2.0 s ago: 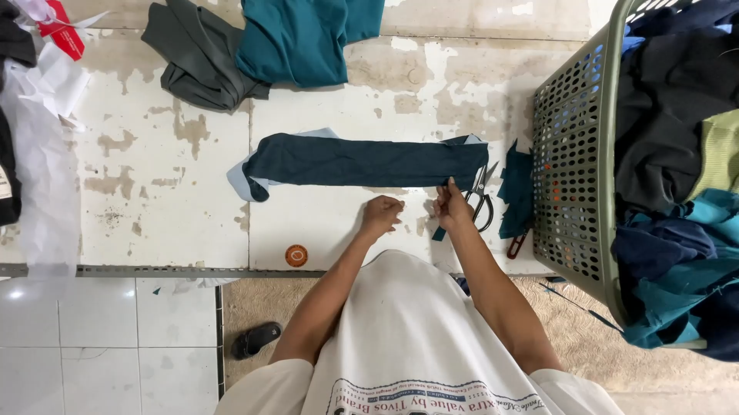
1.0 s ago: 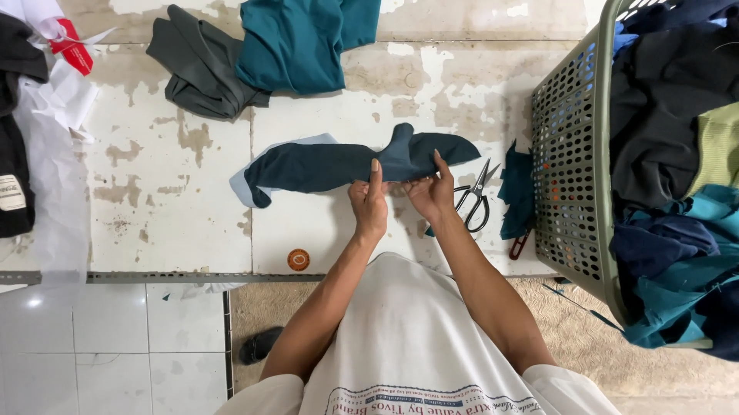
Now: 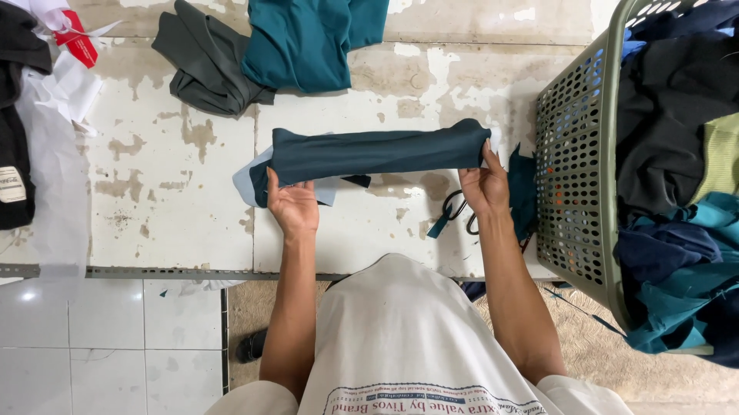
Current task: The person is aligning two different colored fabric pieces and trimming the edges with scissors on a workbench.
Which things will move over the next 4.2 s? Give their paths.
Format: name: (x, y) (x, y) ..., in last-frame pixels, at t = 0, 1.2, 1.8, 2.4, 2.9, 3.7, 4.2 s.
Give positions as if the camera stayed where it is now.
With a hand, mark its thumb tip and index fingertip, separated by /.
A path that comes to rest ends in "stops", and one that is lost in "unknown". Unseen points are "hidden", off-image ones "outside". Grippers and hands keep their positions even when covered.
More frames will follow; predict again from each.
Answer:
dark teal fabric strip with pale backing layer: (372, 152) (374, 187) (373, 195) (371, 203) stops
left hand: (270, 171)/(278, 160) (401, 161)/(402, 163) (419, 191)/(418, 183) (407, 217)/(403, 211) (400, 214)/(399, 209) (402, 212)/(401, 203) (394, 181)/(394, 165)
right hand: (486, 142)/(485, 135) (437, 185)/(434, 179) (422, 181)/(425, 176) (404, 216)/(399, 205) (416, 201)/(412, 202) (437, 171)/(432, 185) (399, 201)/(403, 202)

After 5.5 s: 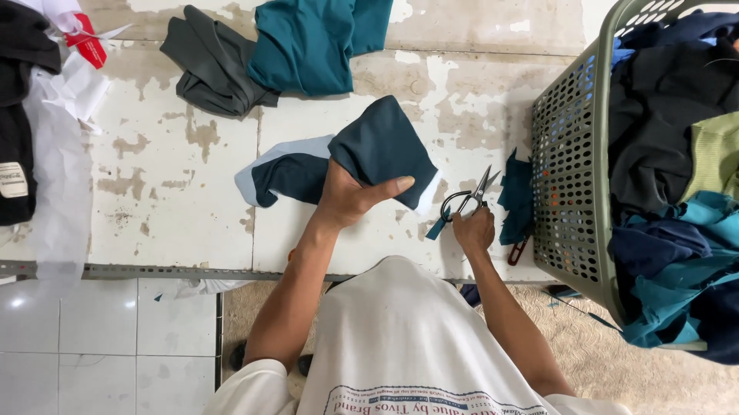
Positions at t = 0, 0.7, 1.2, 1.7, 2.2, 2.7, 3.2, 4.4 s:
dark teal fabric strip with pale backing layer: (375, 150) (375, 170) (376, 178) (377, 176) (378, 174) (380, 171) stops
black-handled scissors: (476, 196) (475, 199) (462, 227) (451, 270) (452, 263) stops
left hand: (407, 180)/(405, 157) (418, 210)/(416, 172) (432, 220)/(415, 172) (427, 217)/(404, 117) (428, 214)/(409, 120) (432, 210)/(409, 114) (425, 211)/(407, 114) (433, 207)/(411, 112)
right hand: (458, 214)/(475, 214) (459, 207)/(468, 219) (462, 234)/(451, 243) (455, 289)/(446, 285) (453, 291)/(452, 287) (452, 286)/(452, 287) (454, 287)/(461, 285) (449, 282)/(454, 284)

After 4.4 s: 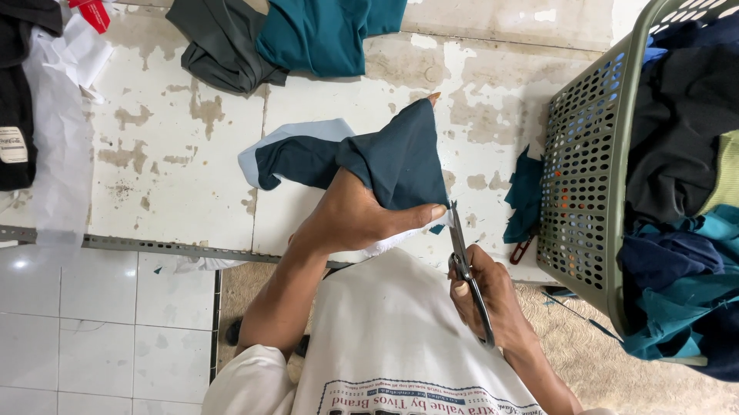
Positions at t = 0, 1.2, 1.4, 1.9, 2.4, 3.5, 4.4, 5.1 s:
black-handled scissors: (463, 264) (463, 263) (465, 262) (465, 257) (461, 253) (458, 251) (458, 245) (462, 249)
left hand: (446, 205)/(430, 101) (448, 204)/(433, 102) (450, 204)/(436, 104) (447, 200)/(435, 101) (448, 199)/(438, 104) (453, 189)/(429, 136) (457, 195)/(435, 143) (456, 201)/(436, 147)
right hand: (454, 280)/(458, 282) (456, 283)/(460, 282) (466, 295)/(454, 276) (462, 299)/(464, 275) (451, 294)/(464, 269) (445, 279)/(446, 260) (447, 267)/(444, 266) (458, 281)/(445, 264)

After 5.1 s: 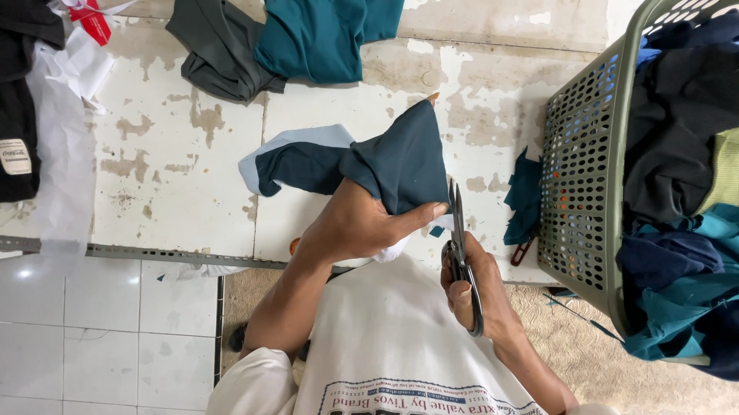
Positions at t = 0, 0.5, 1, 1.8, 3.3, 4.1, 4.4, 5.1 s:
dark teal fabric strip with pale backing layer: (395, 161) (382, 167) (377, 147) (392, 163) (404, 182) (409, 188) stops
black-handled scissors: (460, 254) (463, 250) (467, 248) (478, 251) (474, 255) (480, 259) (482, 257) (481, 252)
left hand: (451, 207)/(430, 154) (436, 191)/(434, 116) (434, 175)/(423, 161) (442, 182)/(442, 163) (467, 205)/(428, 224) (468, 221)/(443, 222) (468, 220)/(453, 204) (471, 216)/(435, 227)
right hand: (455, 286)/(443, 268) (458, 277)/(450, 265) (459, 277)/(448, 263) (476, 285)/(457, 259) (466, 284)/(458, 272) (482, 296)/(459, 268) (480, 286)/(459, 265) (471, 278)/(461, 267)

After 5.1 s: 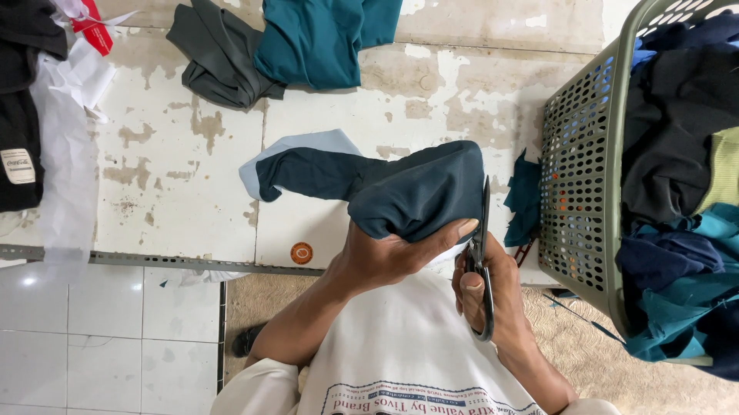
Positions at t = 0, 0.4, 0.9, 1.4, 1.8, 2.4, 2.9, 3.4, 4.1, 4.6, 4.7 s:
dark teal fabric strip with pale backing layer: (409, 190) (409, 189) (409, 191) (416, 197) (415, 197) (417, 196) (419, 199) (420, 203) (422, 204) (419, 199) (417, 198)
black-handled scissors: (479, 254) (479, 252) (483, 256) (486, 258) (485, 258) (485, 252) (487, 258) (488, 258) (489, 255) (508, 238) (518, 229)
left hand: (468, 218)/(433, 230) (470, 219)/(444, 220) (468, 225)/(436, 225) (468, 242)/(453, 232) (468, 243)/(460, 218) (472, 244)/(467, 215) (470, 244)/(462, 222) (472, 249)/(471, 210) (478, 255)/(468, 223) (472, 247)/(466, 224) (468, 247)/(460, 226)
right hand: (470, 280)/(461, 269) (469, 277)/(464, 269) (489, 299)/(461, 267) (488, 288)/(455, 257) (482, 284)/(452, 249) (477, 277)/(462, 269) (497, 294)/(455, 261) (491, 286)/(460, 265) (486, 276)/(463, 270) (512, 260)/(483, 247) (488, 239)/(487, 237)

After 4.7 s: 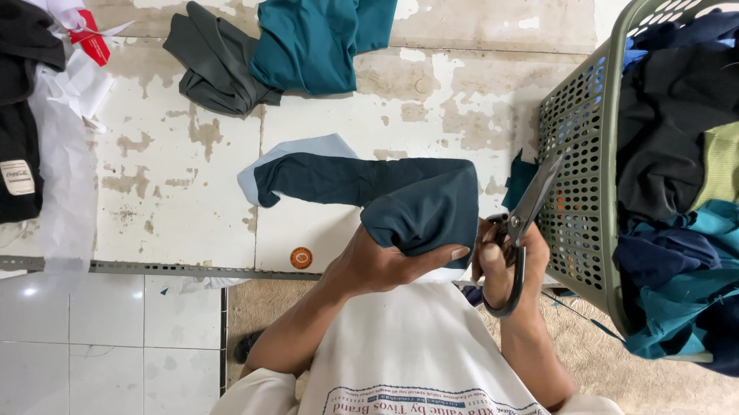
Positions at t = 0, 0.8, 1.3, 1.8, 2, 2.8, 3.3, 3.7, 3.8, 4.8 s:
dark teal fabric strip with pale backing layer: (413, 202) (393, 188) (392, 188) (392, 180) (399, 179) (404, 176) stops
black-handled scissors: (515, 231) (510, 237) (508, 261) (475, 275) (473, 276) (472, 276) (474, 274) (474, 272) (474, 273) (473, 266)
left hand: (465, 250)/(457, 229) (401, 214)/(413, 194) (437, 242)/(434, 202) (451, 245)/(410, 171) (458, 242)/(429, 175) (459, 239)/(425, 184) (461, 237)/(422, 197) (460, 232)/(429, 177) (462, 233)/(427, 191) (458, 226)/(428, 163)
right hand: (486, 241)/(484, 239) (453, 246)/(480, 249) (469, 272)/(480, 268) (471, 322)/(452, 267) (470, 325)/(451, 269) (468, 314)/(445, 262) (472, 309)/(448, 253) (468, 299)/(448, 258) (467, 298)/(446, 258) (459, 287)/(443, 266)

